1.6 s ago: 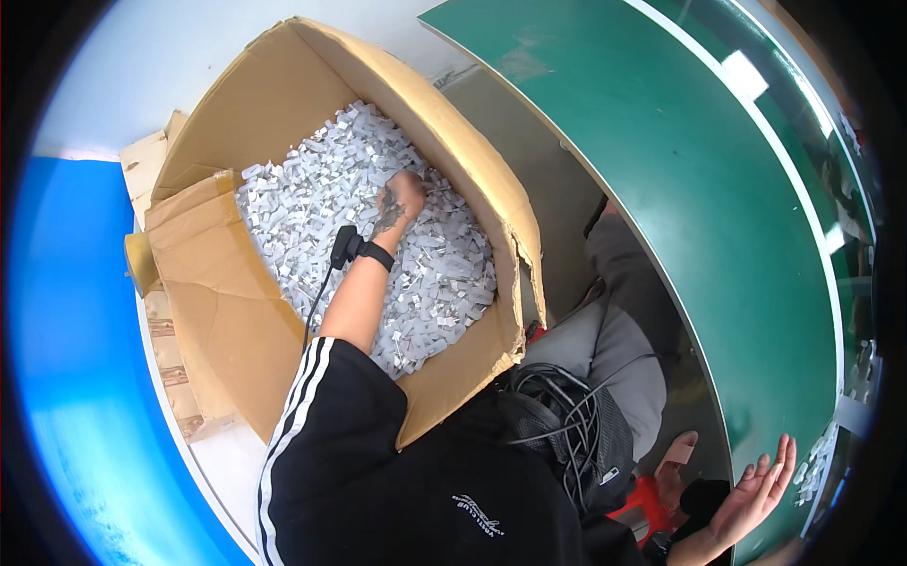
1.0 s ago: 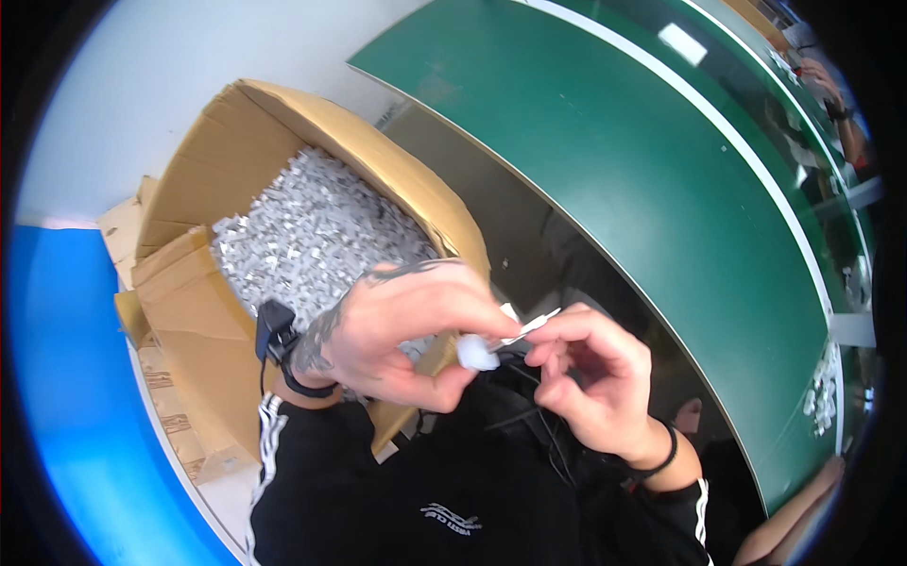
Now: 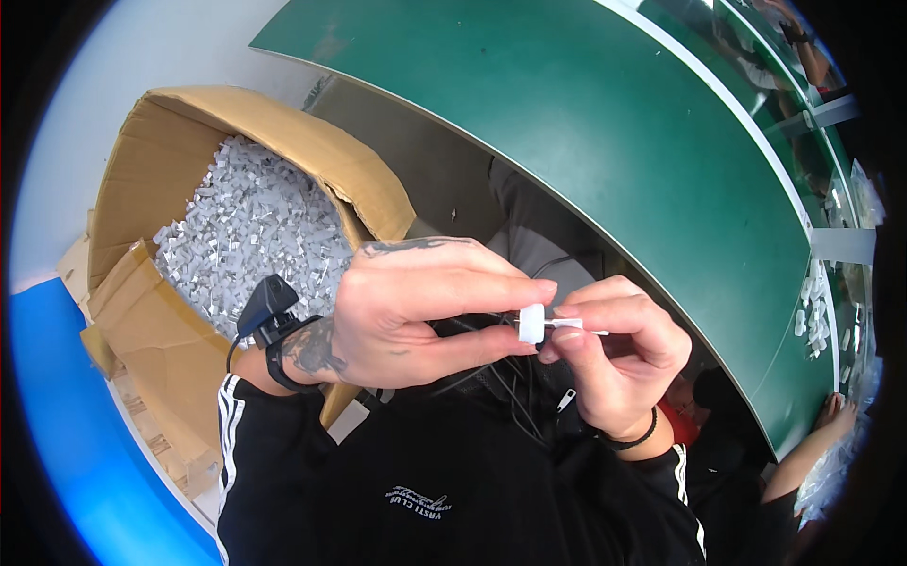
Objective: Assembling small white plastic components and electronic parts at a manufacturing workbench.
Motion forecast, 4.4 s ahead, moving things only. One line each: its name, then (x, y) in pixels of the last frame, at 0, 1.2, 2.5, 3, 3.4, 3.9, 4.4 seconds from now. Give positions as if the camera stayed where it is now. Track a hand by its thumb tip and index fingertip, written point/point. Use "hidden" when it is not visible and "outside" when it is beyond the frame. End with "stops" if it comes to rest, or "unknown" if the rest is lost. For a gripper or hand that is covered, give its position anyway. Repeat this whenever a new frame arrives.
white plastic housing with wired insert: (540, 324) hidden (768, 121) (789, 159) stops
white plastic housing with wired insert: hidden hidden hidden hidden (279, 178) (471, 233) (580, 281)
left hand: (513, 346)/(544, 288) (565, 353)/(587, 309) (218, 176)/(221, 183) (294, 186)/(289, 190) (261, 205)/(256, 205) (450, 285)/(423, 192) (555, 337)/(552, 251)
right hand: (554, 327)/(563, 316) (592, 345)/(596, 326) (786, 138)/(772, 125) (794, 197)/(799, 175) (487, 283)/(475, 253) (488, 236)/(496, 225) (584, 288)/(582, 272)

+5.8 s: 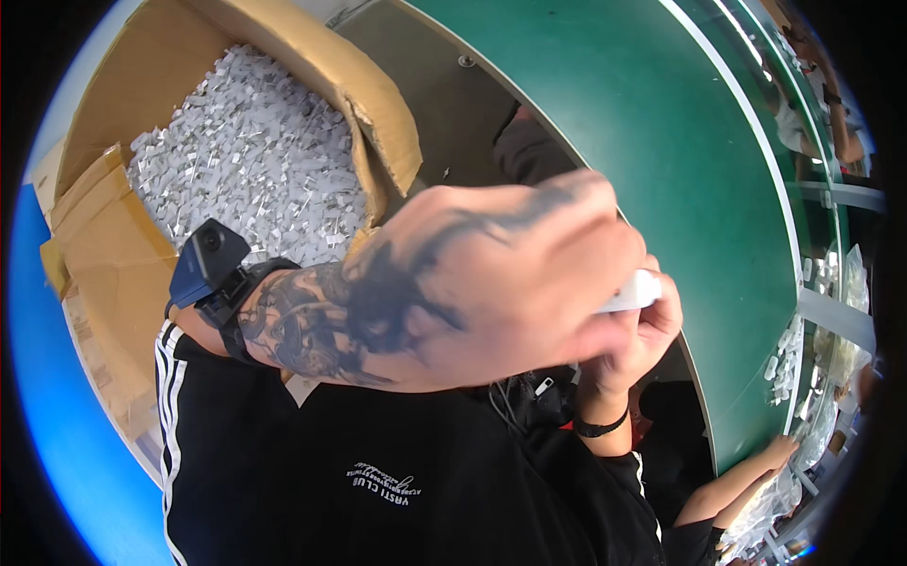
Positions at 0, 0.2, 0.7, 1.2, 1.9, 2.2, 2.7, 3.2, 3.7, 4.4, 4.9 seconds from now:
white plastic housing with wired insert: (632, 291) (609, 307) (611, 332) (631, 292) hidden hidden hidden hidden hidden hidden hidden
small white electronic part with red wire: hidden hidden hidden hidden hidden hidden (244, 80) (414, 107) (542, 262) (546, 294) (631, 267)
left hand: (597, 320)/(610, 257) (593, 341)/(619, 274) (576, 347)/(612, 312) (552, 338)/(572, 290) (304, 141)/(293, 138) (323, 130)/(316, 134) (242, 87)/(248, 85) (401, 153)/(396, 127) (503, 241)/(525, 251) (429, 265)/(426, 251) (331, 163)/(318, 163)
right hand: (616, 292)/(621, 278) (604, 316)/(609, 297) (610, 324)/(617, 314) (631, 308)/(632, 289) (803, 205)/(809, 202) (810, 285)/(818, 264) (514, 246)/(505, 210) (416, 127)/(416, 110) (552, 258)/(550, 222) (560, 292)/(550, 277) (627, 260)/(632, 259)

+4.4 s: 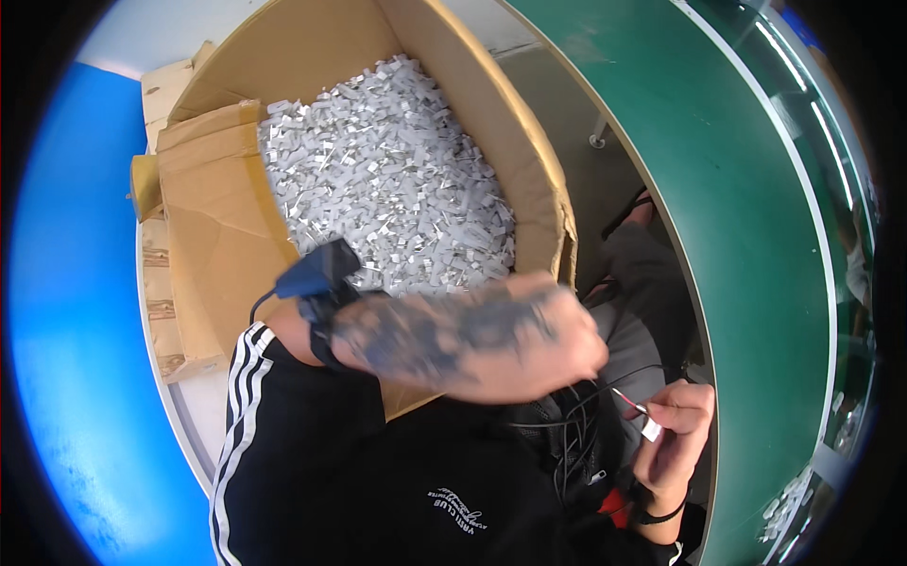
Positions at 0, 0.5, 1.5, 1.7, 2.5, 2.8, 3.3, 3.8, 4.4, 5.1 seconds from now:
small white electronic part with red wire: (642, 417) (706, 413) (751, 402) (749, 403) (698, 434) (694, 440) (687, 437) (676, 447) (673, 458) hidden
white plastic housing: hidden hidden (671, 443) (679, 440) (685, 410) (676, 401) (676, 410) (668, 419) (667, 442) (677, 480)
left hand: (577, 374)/(579, 362) (467, 209)/(453, 203) (646, 447)/(673, 448) (647, 439)/(692, 427) (672, 431)/(706, 380) (650, 420)/(704, 381) (659, 427)/(695, 388) (643, 430)/(685, 400) (651, 437)/(694, 422) (663, 468)/(710, 453)
right hand: (649, 416)/(655, 409) (705, 407)/(708, 407) (746, 407)/(749, 392) (741, 405)/(748, 390) (697, 426)/(719, 425) (696, 434)/(720, 432) (688, 431)/(712, 428) (678, 437)/(699, 436) (663, 444)/(685, 442) (660, 457)/(679, 459)

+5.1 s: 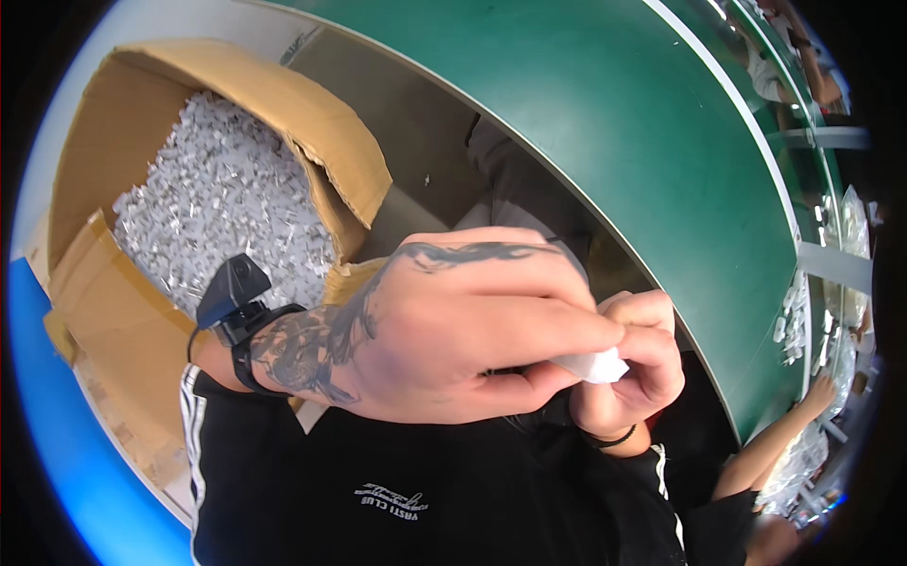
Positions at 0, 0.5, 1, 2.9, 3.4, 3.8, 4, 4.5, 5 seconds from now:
white plastic housing: (595, 365) (636, 354) hidden hidden hidden hidden hidden hidden hidden
white plastic housing with wired insert: hidden hidden hidden hidden hidden hidden hidden (370, 185) (498, 267)
left hand: (562, 358)/(614, 316) (563, 364)/(594, 353) (588, 371)/(640, 329) (249, 179)/(244, 172) (289, 157)/(284, 145) (286, 152)/(280, 152) (261, 162)/(255, 165) (343, 220)/(333, 193) (434, 278)/(441, 231)
right hand: (569, 341)/(587, 336) (591, 338)/(607, 335) (582, 349)/(600, 335) (808, 155)/(809, 149) (763, 322)/(776, 295) (756, 332)/(769, 305) (741, 328)/(752, 302) (316, 301)/(334, 104) (507, 255)/(504, 238)

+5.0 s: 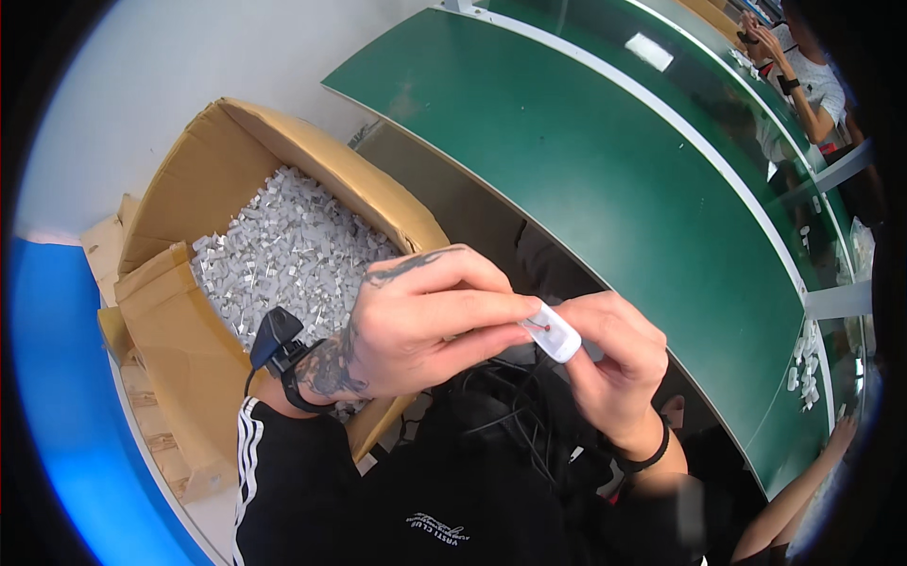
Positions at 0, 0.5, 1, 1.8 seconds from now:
white plastic housing with wired insert: (550, 331) (546, 358) (562, 372) (595, 378)
left hand: (511, 337)/(520, 307) (536, 381)/(556, 332) (529, 379)/(550, 349) (579, 394)/(603, 348)
right hand: (554, 327)/(553, 313) (553, 357)/(556, 338) (566, 381)/(588, 338) (598, 383)/(600, 366)

